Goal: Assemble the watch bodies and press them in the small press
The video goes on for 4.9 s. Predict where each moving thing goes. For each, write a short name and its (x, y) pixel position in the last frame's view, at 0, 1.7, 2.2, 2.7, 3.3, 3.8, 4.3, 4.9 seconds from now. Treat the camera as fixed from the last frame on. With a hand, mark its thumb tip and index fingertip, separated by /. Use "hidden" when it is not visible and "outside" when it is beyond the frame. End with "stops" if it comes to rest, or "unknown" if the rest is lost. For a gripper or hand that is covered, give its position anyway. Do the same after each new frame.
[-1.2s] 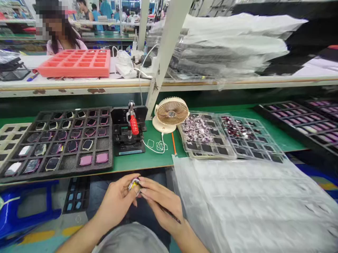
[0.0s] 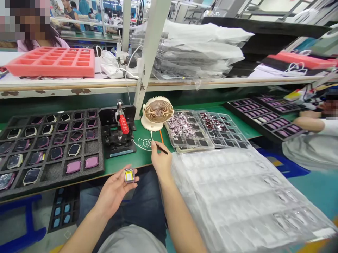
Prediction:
black tweezers: (161, 149) (166, 193) (157, 186) (149, 206) (139, 205) (142, 205) hidden hidden
purple watch body: (129, 175) (151, 192) (129, 194) (131, 192) (128, 188) (133, 195) (139, 203) (126, 194)
purple watch back cover: hidden (156, 185) (140, 186) (132, 191) (128, 186) (133, 194) (139, 202) (126, 193)
left hand: (126, 172)/(130, 165) (146, 195)/(147, 186) (127, 194)/(132, 182) (132, 200)/(130, 183) (128, 192)/(127, 178) (129, 193)/(129, 186) (139, 202)/(139, 198) (127, 192)/(125, 187)
right hand: (153, 142)/(152, 142) (154, 191)/(152, 192) (142, 192)/(142, 188) (136, 200)/(134, 194) (138, 196)/(132, 187) (135, 200)/(136, 206) (172, 162)/(173, 169) (184, 130)/(186, 132)

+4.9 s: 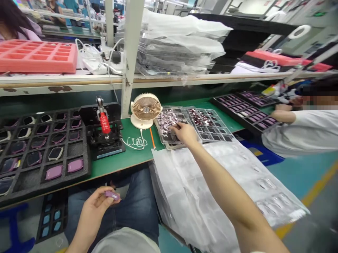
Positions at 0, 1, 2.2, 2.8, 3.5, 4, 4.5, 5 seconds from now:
black tweezers: hidden (125, 185) (126, 184) hidden hidden (115, 163) (104, 121) (90, 72)
purple watch body: (112, 197) (105, 199) (108, 195) (113, 157) (109, 165) (107, 157) (105, 149) (103, 142)
purple watch back cover: (112, 195) (105, 198) (108, 194) (112, 156) (109, 164) (107, 156) (105, 148) (103, 141)
purple watch body: hidden hidden hidden hidden (107, 141) (110, 152) (71, 150) (72, 150)
red-handled press lever: (105, 123) (105, 123) (105, 123) (109, 118) (94, 81) (94, 81) (94, 81) (89, 72)
left hand: (112, 195)/(112, 190) (104, 202)/(108, 200) (108, 192)/(115, 189) (113, 155)/(117, 152) (107, 169)/(111, 161) unknown
right hand: (172, 127)/(175, 129) (109, 195)/(118, 199) (109, 194)/(111, 185) (110, 115)/(98, 105) (108, 144)/(105, 139) (109, 157)/(102, 147) (77, 148)/(75, 149) (85, 77)/(85, 64)

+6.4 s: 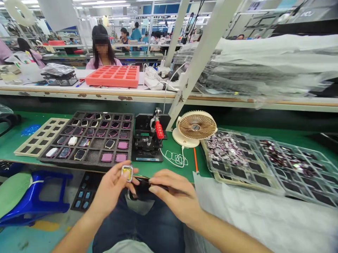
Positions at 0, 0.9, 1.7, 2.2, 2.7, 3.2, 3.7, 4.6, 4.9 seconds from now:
black tweezers: (153, 183) (177, 212) (181, 212) (192, 216) (196, 156) (244, 160) (233, 156) (168, 205) (167, 211)
purple watch body: (127, 173) (139, 187) (142, 189) (145, 186) (148, 190) (152, 195) (154, 191) (154, 187) (154, 188)
left hand: (128, 170)/(130, 161) (145, 185)/(145, 175) (148, 186)/(148, 175) (143, 181)/(148, 176) (147, 183)/(152, 179) (151, 190)/(152, 183) (154, 185)/(154, 181) (153, 188)/(150, 181) (154, 191)/(150, 183)
right hand: (152, 187)/(150, 182) (153, 198)/(146, 194) (156, 199)/(149, 194) (166, 200)/(162, 196) (185, 153)/(183, 154) (234, 158)/(232, 160) (229, 159)/(232, 161) (162, 196)/(164, 197) (162, 198)/(165, 200)

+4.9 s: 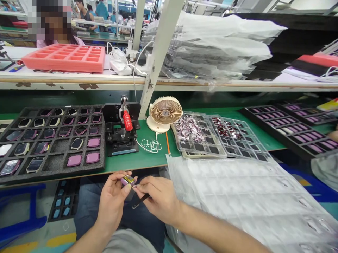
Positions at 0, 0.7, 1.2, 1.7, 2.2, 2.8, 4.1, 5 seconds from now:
black tweezers: (142, 200) (254, 205) (315, 207) hidden hidden hidden (152, 220) (143, 173)
purple watch body: (128, 181) (140, 193) (158, 204) hidden hidden (154, 203) (142, 193) (134, 185)
purple watch back cover: hidden hidden hidden hidden (202, 187) (157, 185) (142, 192) (134, 184)
left hand: (129, 184)/(124, 177) (137, 198)/(135, 184) (157, 198)/(156, 191) unknown
right hand: (137, 189)/(139, 190) (138, 205)/(138, 184) (296, 203)/(290, 201) (319, 204)/(329, 208) (211, 185)/(207, 182) (160, 194)/(157, 187) (153, 205)/(146, 192) (133, 175)/(141, 187)

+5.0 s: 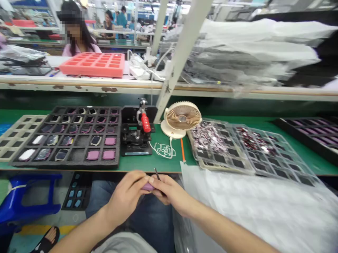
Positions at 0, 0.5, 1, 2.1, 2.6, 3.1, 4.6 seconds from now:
black tweezers: (158, 176) hidden hidden (150, 166) hidden hidden (173, 165)
purple watch body: hidden hidden (132, 143) (142, 157) (80, 154) (77, 155) (77, 155)
purple watch back cover: hidden hidden (132, 143) (141, 156) (80, 154) (77, 155) (77, 155)
purple watch body: (148, 187) (143, 178) (139, 170) hidden hidden hidden hidden
purple watch back cover: (148, 186) (143, 177) (139, 170) hidden hidden hidden hidden
left hand: (144, 189)/(151, 178) (148, 158)/(149, 159) (138, 170)/(144, 163) (141, 151)/(140, 143) (141, 151)/(142, 141) (142, 152)/(140, 143) (66, 135)/(66, 134)

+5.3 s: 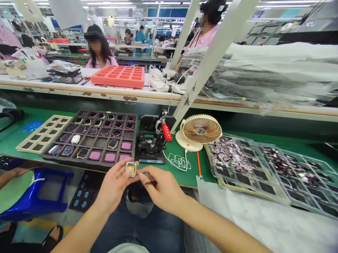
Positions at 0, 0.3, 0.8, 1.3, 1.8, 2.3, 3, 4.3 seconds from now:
black tweezers: (151, 183) (161, 192) (191, 217) (187, 219) (194, 236) (204, 185) (228, 167) (190, 214)
purple watch body: (131, 169) (133, 175) (151, 191) (150, 193) (152, 194) (151, 190) (159, 205) (167, 189)
left hand: (130, 167)/(130, 158) (133, 171)/(136, 167) (152, 189)/(151, 180) (154, 190)/(152, 182) (154, 192)/(154, 180) (153, 187)/(151, 180) (161, 204)/(160, 197) (160, 184)/(160, 180)
right hand: (142, 176)/(139, 177) (163, 167)/(157, 181) (165, 202)/(160, 194) (163, 204)/(157, 194) (165, 209)/(158, 200) (185, 172)/(181, 167) (216, 161)/(208, 162) (182, 200)/(175, 192)

